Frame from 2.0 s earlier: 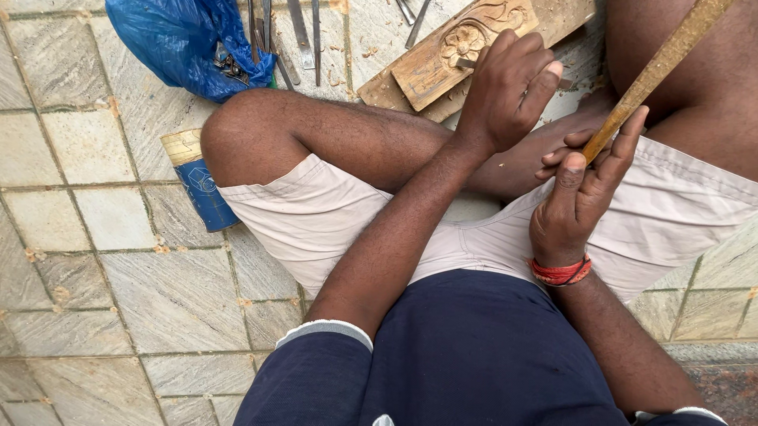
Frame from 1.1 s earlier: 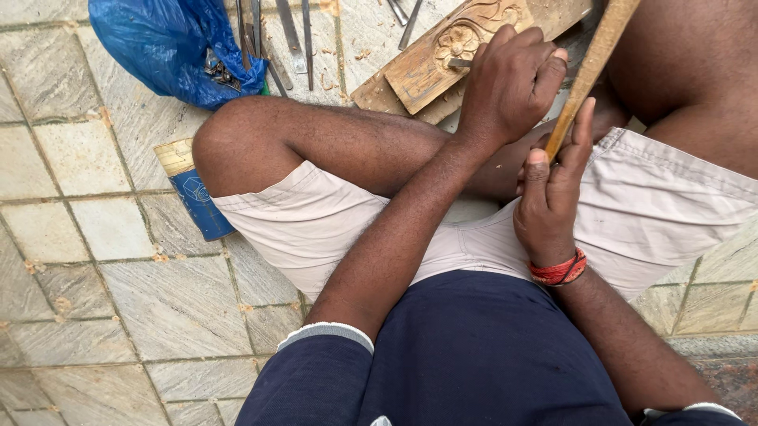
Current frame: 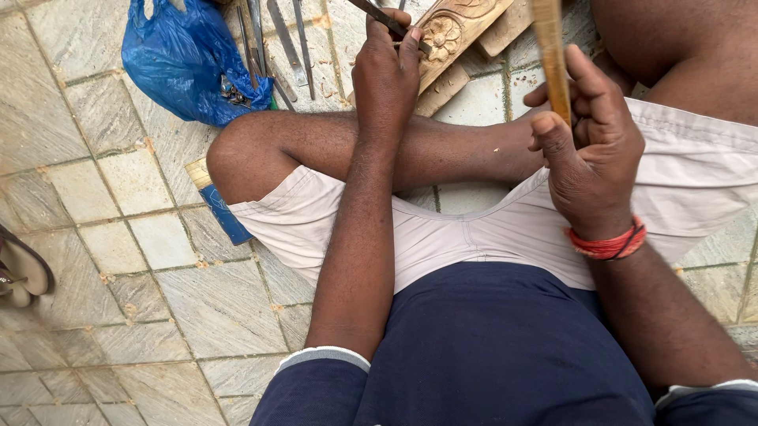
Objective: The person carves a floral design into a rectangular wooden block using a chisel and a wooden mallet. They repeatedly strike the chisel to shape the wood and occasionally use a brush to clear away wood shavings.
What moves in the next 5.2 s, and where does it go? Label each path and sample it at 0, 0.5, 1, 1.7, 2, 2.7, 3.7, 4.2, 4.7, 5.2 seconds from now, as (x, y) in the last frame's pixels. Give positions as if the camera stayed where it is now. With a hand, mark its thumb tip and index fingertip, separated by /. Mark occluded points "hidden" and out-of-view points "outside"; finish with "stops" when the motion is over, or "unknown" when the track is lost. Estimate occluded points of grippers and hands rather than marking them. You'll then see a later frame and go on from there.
long wooden mallet stick: (551, 53) (455, 14) (424, 17) (444, 18) (585, 21) (538, 24) (352, 41) (543, 60) (652, 33) (622, 28)
narrow steel chisel: (388, 21) (396, 18) (389, 24) (379, 31) (385, 28) (386, 40) (387, 28) (388, 21) (544, 49) (495, 70)
left hand: (414, 33)/(402, 22) (417, 34)/(402, 20) (415, 36)/(396, 25) (411, 32)/(404, 27) (416, 43)/(402, 33) (413, 47)/(400, 39) (405, 54)/(396, 61) (385, 31)/(387, 18) (543, 60)/(549, 27) (531, 64)/(535, 67)
right hand: (543, 116)/(572, 58) (471, 48)/(472, 4) (451, 41)/(438, 12) (459, 38)/(463, 15) (537, 31)/(544, 36) (504, 43)/(508, 41) (441, 35)/(423, 30) (562, 93)/(544, 65) (677, 92)/(617, 93) (564, 125)/(598, 84)

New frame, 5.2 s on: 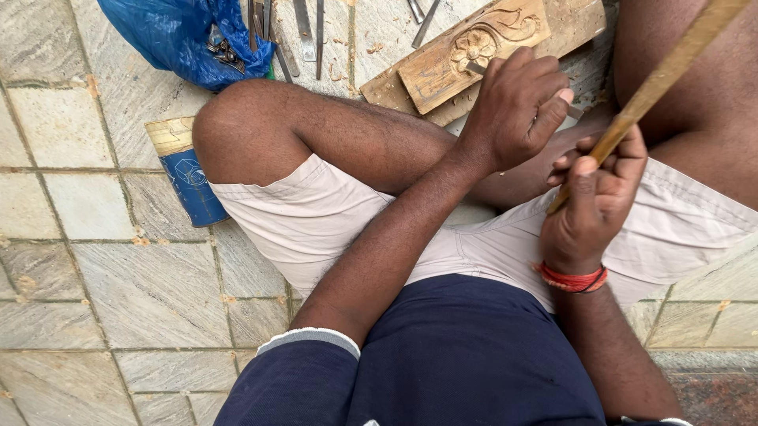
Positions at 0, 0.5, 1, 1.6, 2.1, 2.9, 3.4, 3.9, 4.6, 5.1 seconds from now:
long wooden mallet stick: (657, 83) (667, 88) (673, 106) (704, 93) (627, 78) (624, 85) (694, 87) (654, 92) (706, 95) (620, 93)
left hand: (563, 92)/(557, 96) (561, 91)/(551, 98) (556, 93)/(547, 106) (558, 107)/(548, 108) (559, 105)/(536, 118) (562, 106)/(542, 118) (574, 96)/(546, 114) (576, 89)/(551, 109) (580, 86)/(560, 108) (582, 81)/(558, 104)
right hand: (585, 156)/(617, 126) (579, 168)/(617, 138) (551, 176)/(620, 147) (528, 177)/(612, 138) (544, 180)/(597, 141) (543, 174)/(565, 140) (576, 177)/(604, 135) (560, 174)/(587, 135) (588, 178)/(620, 136) (557, 170)/(581, 133)

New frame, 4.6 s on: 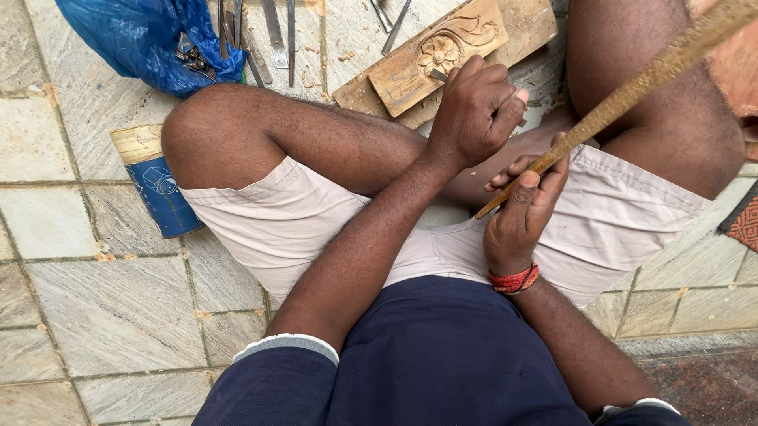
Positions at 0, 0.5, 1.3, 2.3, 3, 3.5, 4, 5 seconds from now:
long wooden mallet stick: (622, 98) (554, 99) (612, 102) (570, 107) (542, 105) (576, 83) (496, 56) (353, 8)
narrow steel chisel: (477, 98) (477, 96) (475, 98) (408, 43) (400, 39) (404, 47) (401, 43) (392, 43)
left hand: (522, 93)/(507, 114) (523, 89)/(505, 110) (520, 91)/(503, 113) (393, 30)/(416, 36) (409, 41)/(401, 32) (408, 47)/(398, 39) (411, 53)/(394, 41) (403, 56)/(387, 60)
right hand: (534, 174)/(559, 137) (508, 168)/(526, 135) (532, 172)/(553, 137) (534, 155)/(544, 125) (534, 154)/(535, 119) (551, 121)/(568, 61) (488, 52)/(494, 47) (479, 47)/(482, 29)

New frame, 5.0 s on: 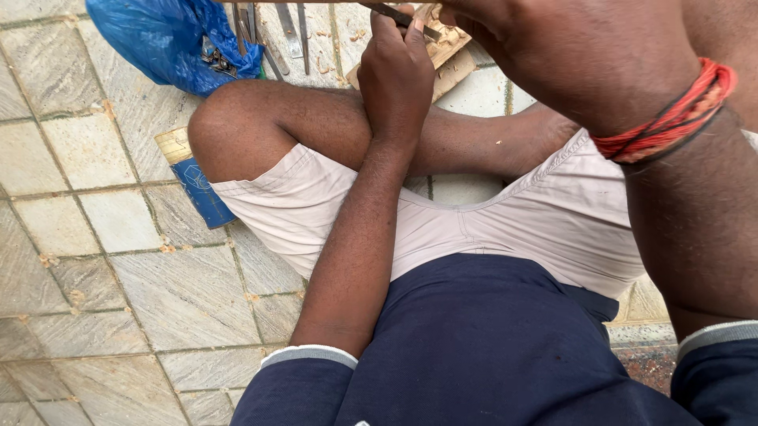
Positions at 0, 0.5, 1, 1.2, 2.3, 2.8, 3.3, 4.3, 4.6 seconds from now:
long wooden mallet stick: (320, 1) (320, 6) (350, 9) (369, 14) outside outside (600, 1) (391, 1) (390, 2)
narrow steel chisel: (400, 17) (401, 22) (406, 26) (409, 34) outside stops
wide flat steel chisel: (288, 26) (288, 26) (288, 26) (288, 26) (288, 26) outside (415, 19) (409, 31) (410, 31)
left hand: (415, 27)/(399, 36) (415, 31)/(403, 26) (418, 30)/(404, 45) (420, 30)/(407, 46) outside (265, 6)/(261, 6) (402, 18)/(385, 14) (417, 30)/(384, 18) (416, 32)/(385, 19)
right hand: (471, 11)/outside (474, 20)/outside (478, 21)/outside (503, 28)/(484, 10) (564, 74)/(563, 33) (571, 69)/(572, 26) (589, 61)/(593, 9) (466, 17)/outside (465, 14)/outside

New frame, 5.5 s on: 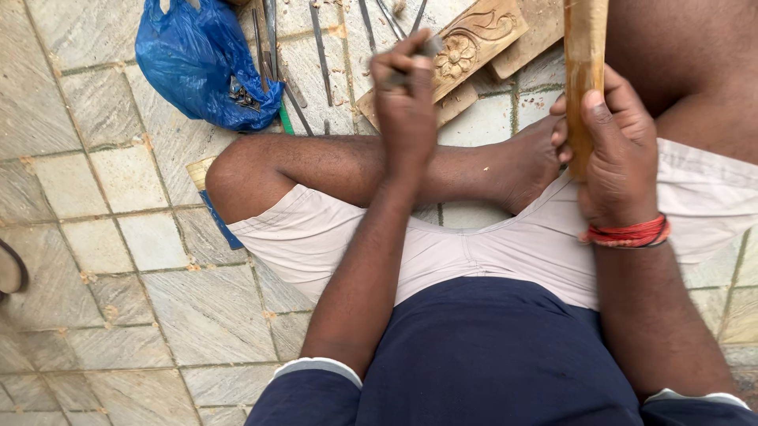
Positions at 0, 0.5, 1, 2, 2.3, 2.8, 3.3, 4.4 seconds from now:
long wooden mallet stick: (584, 71) (625, 44) (591, 73) (601, 67) (605, 69) (542, 56) (604, 72) (602, 65)
wide flat steel chisel: (412, 63) (484, 93) stops
left hand: (423, 66)/(421, 54) (523, 111)/(509, 108) (517, 93)/(503, 92) (525, 94)/(503, 88) (525, 92)/(503, 88) (513, 89)/(502, 85) (527, 89)/(501, 85) (528, 91)/(506, 80)
right hand: (596, 90)/(583, 63) (589, 115)/(617, 71) (568, 149)/(556, 125) (563, 154)/(555, 132) (561, 154)/(559, 131) (524, 150)/(536, 130) (523, 146)/(535, 122) (545, 143)/(555, 115)

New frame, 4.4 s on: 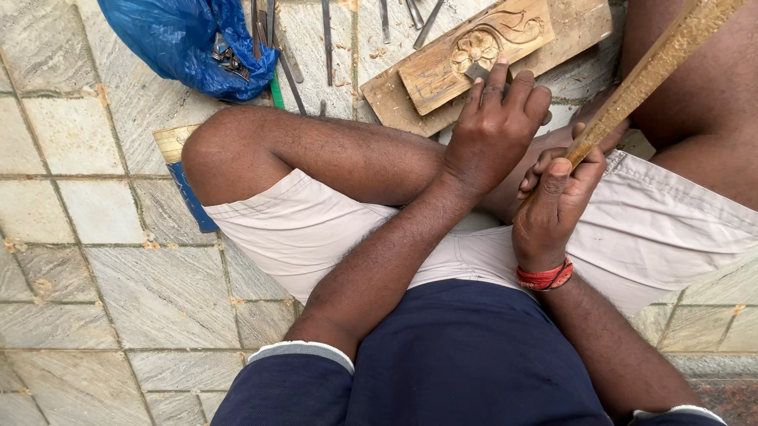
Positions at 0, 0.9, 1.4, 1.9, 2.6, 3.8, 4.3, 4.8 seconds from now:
long wooden mallet stick: (634, 92) (595, 76) (581, 83) (620, 99) (627, 96) (596, 78) outside outside
wide flat steel chisel: (507, 92) (506, 91) (506, 96) (507, 96) (411, 26) outside outside outside
left hand: (546, 104)/(528, 88) (546, 104)/(528, 90) (531, 106)/(521, 98) (531, 109)/(522, 108) (427, 39)/(427, 26) (386, 5)/outside (364, 18)/outside (386, 3)/outside
right hand: (563, 162)/(571, 133) (532, 163)/(551, 138) (527, 159)/(542, 133) (554, 156)/(566, 127) (561, 160)/(572, 132) (556, 133)/(611, 93) (552, 59)/(609, 14) (622, 64)/(653, 22)

